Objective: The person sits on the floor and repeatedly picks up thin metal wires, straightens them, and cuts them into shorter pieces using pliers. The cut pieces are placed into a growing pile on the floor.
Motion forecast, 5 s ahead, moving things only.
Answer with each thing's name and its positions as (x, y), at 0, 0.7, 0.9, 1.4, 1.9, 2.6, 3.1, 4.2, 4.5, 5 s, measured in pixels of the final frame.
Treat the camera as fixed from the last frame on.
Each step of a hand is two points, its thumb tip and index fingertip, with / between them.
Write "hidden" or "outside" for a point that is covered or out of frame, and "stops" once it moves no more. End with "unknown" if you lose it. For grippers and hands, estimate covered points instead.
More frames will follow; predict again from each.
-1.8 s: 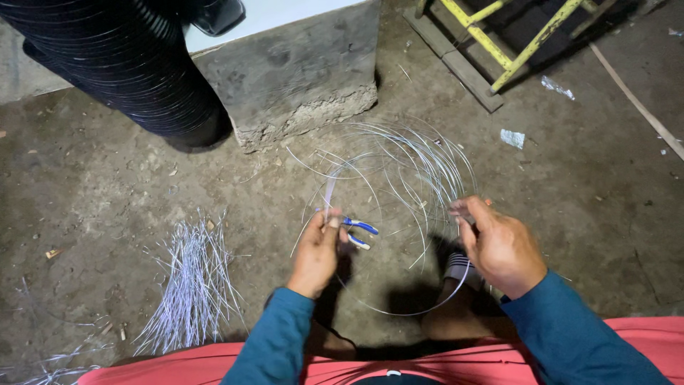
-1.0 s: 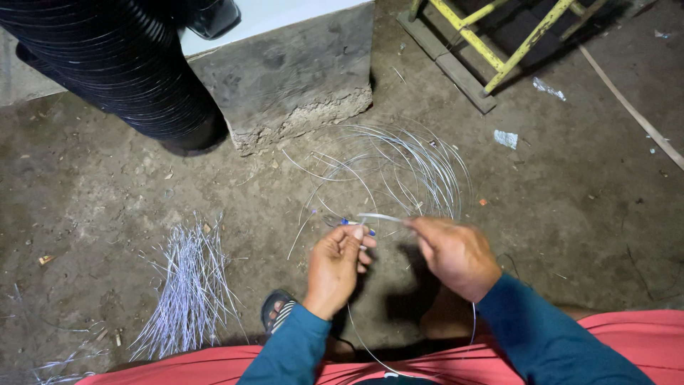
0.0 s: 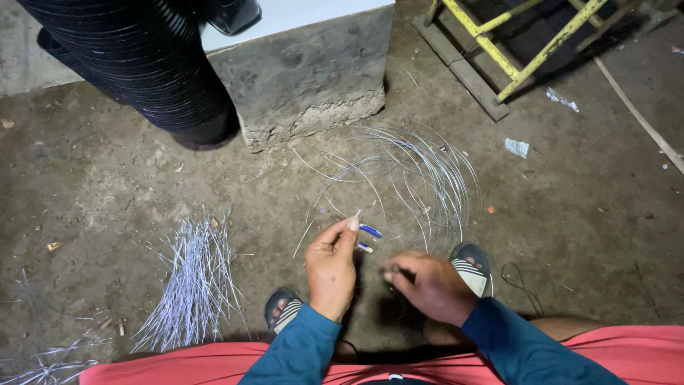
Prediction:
thin silver wire: (393, 319) (391, 315) (367, 285) (361, 263) (353, 264) (351, 260) (381, 242) (361, 272) stops
left hand: (355, 226)/(359, 221) (372, 233)/(377, 228) (345, 221)/(355, 219) (323, 213)/(332, 211) (242, 223)/(253, 220) (227, 222)/(235, 219) (300, 223)/(265, 207) (396, 258)/(400, 254) (395, 254)/(397, 252) (395, 254)/(395, 251)
right hand: (388, 277)/(386, 267) (394, 254)/(387, 226) (372, 287)/(363, 266) (382, 275)/(382, 271) (425, 281)/(433, 274) (433, 283)/(441, 273) (429, 252)/(428, 251) (415, 261)/(407, 263) stops

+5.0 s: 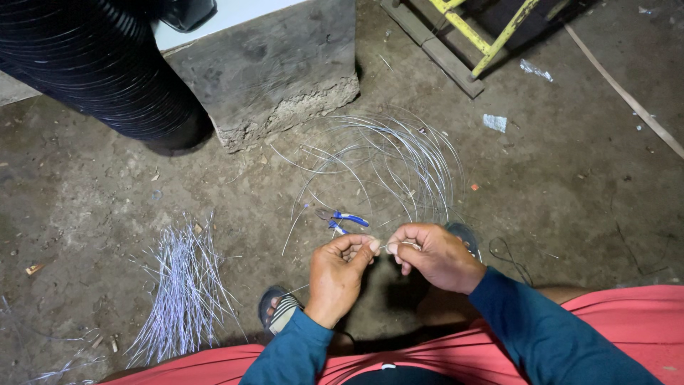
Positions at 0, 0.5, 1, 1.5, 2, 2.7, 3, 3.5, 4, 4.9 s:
thin silver wire: (344, 267) (350, 275) (352, 276) (352, 267) (358, 275) (372, 227) (367, 276) (383, 265) (416, 255) (217, 246)
left hand: (375, 246)/(376, 243) (379, 250)/(376, 249) (376, 256)/(376, 269) (380, 263)/(377, 260) (380, 268)/(383, 276) (383, 266)/(380, 265) (379, 282)/(388, 288) (380, 272)/(393, 254) (387, 272)/(394, 266) (218, 255)/(222, 249)
right hand: (391, 249)/(390, 256) (389, 253)/(389, 258) (397, 274)/(388, 260) (401, 261)/(395, 268) (414, 295)/(391, 270) (398, 264)/(395, 268) (402, 293)/(394, 273) (421, 291)/(403, 265) (440, 226)/(468, 235) (393, 254)/(383, 248)

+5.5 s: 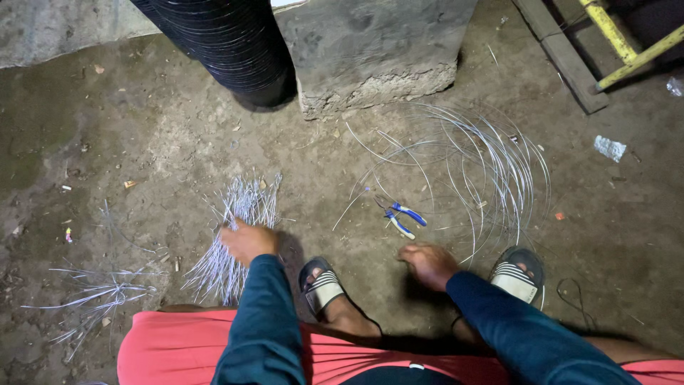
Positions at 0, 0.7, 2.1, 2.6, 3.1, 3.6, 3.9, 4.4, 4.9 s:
thin silver wire: (454, 265) (348, 247) (422, 336) (422, 349) (425, 312) (426, 313) (426, 314) (420, 307) (405, 295)
left hand: (240, 218)/(228, 226) (243, 177)/(242, 167) (379, 193)/(388, 188) (405, 208)/(412, 204) (423, 223)/(428, 220) (430, 225)/(436, 227) (427, 225)/(434, 226) (415, 213)/(424, 216) (397, 204)/(407, 207)
right hand: (409, 261)/(398, 255) (408, 264)/(402, 257) (436, 251)/(427, 237) (403, 269)/(395, 264) (433, 222)/(428, 214) (442, 218)/(445, 193) (441, 218)/(444, 196) (435, 224)/(435, 207) (403, 244)/(401, 239)

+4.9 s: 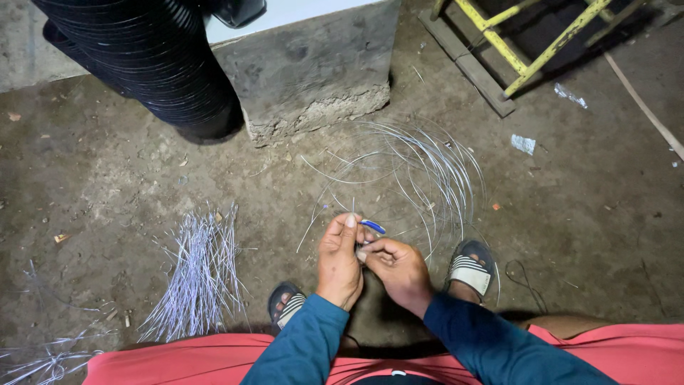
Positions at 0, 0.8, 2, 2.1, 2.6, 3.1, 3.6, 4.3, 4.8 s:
thin silver wire: (372, 305) (342, 234) (368, 213) (362, 209) (336, 264) (335, 267) (352, 271) (374, 265) (372, 267)
left hand: (351, 219)/(360, 220) (277, 191)/(283, 191) (314, 216)/(300, 204) (368, 232)/(361, 224) (391, 243)/(393, 237) (385, 239)/(388, 236) (389, 251)/(386, 252) (404, 256)/(396, 258) (401, 266)/(400, 277)
right hand: (363, 256)/(361, 252) (399, 252)/(399, 246) (409, 237)/(410, 240) (408, 237)/(409, 239) (402, 248)/(403, 248) (403, 243)/(401, 249) (403, 253)/(403, 252) (421, 258)/(415, 265) (418, 287)/(416, 271)

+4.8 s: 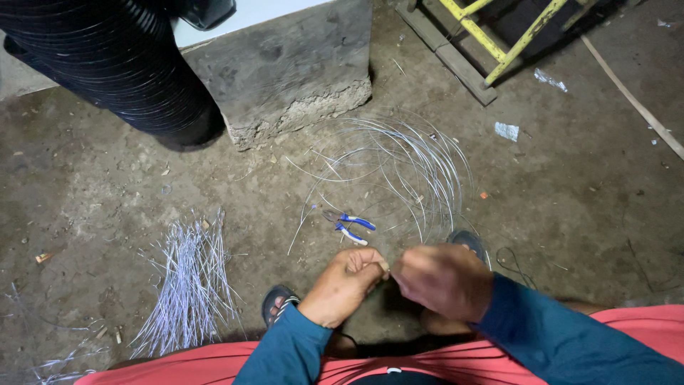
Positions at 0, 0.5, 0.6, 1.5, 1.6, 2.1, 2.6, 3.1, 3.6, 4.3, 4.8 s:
thin silver wire: (358, 269) (371, 268) (371, 269) (387, 272) (391, 266) (401, 263) (463, 220) (321, 194) (217, 261) hidden hidden
left hand: (386, 267)/(386, 279) (390, 263)/(385, 263) (391, 266)/(388, 264) (389, 274)/(390, 254) (394, 271)/(402, 253) (394, 269)/(396, 271) (394, 270)/(396, 261) (302, 235)/(303, 230) (199, 286)/(193, 290) (316, 252)/(302, 236) (337, 257)/(331, 248)
right hand: (403, 287)/(400, 272) (408, 264)/(404, 269) (408, 265)/(403, 272) (424, 293)/(413, 272) (419, 276)/(415, 263) (416, 258)/(426, 266) (533, 160)/(531, 171) (462, 184)/(456, 176) (432, 233)/(431, 222) (391, 232)/(380, 222) (384, 236)/(377, 229)

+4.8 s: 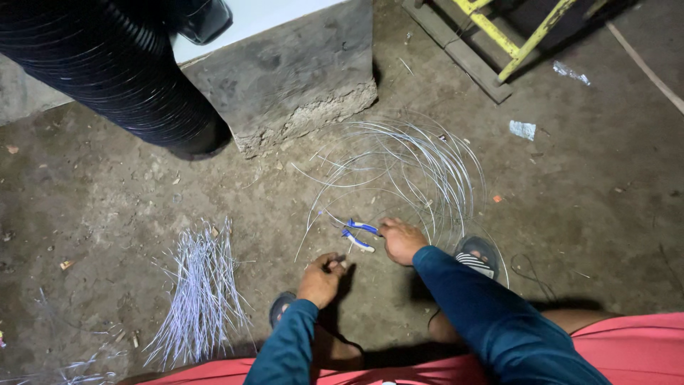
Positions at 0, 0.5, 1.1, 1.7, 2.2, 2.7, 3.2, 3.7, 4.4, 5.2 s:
blue and white pliers: (354, 232) (352, 231) (345, 238) (343, 246) stops
thin silver wire: (369, 260) (363, 256) (264, 275) (356, 306) (351, 334) (356, 332) (364, 345) (357, 338) (357, 341) (345, 323)
left hand: (342, 265)/(336, 255) (336, 256)/(324, 250) (172, 248)/(174, 237) (279, 229)/(277, 215) (268, 227)/(276, 219) (260, 231)/(269, 227) (273, 227)/(280, 223) (317, 236)/(320, 228) (323, 239)/(327, 234) (302, 235)/(311, 230)
right hand: (391, 242)/(383, 235) (379, 242)/(369, 231) (356, 266)/(356, 260) (378, 218)/(373, 198) (344, 254)/(331, 242) (344, 256)/(334, 245) (343, 292)/(332, 289) (328, 242)/(323, 220) (334, 242)/(330, 228) (323, 265)/(320, 264)

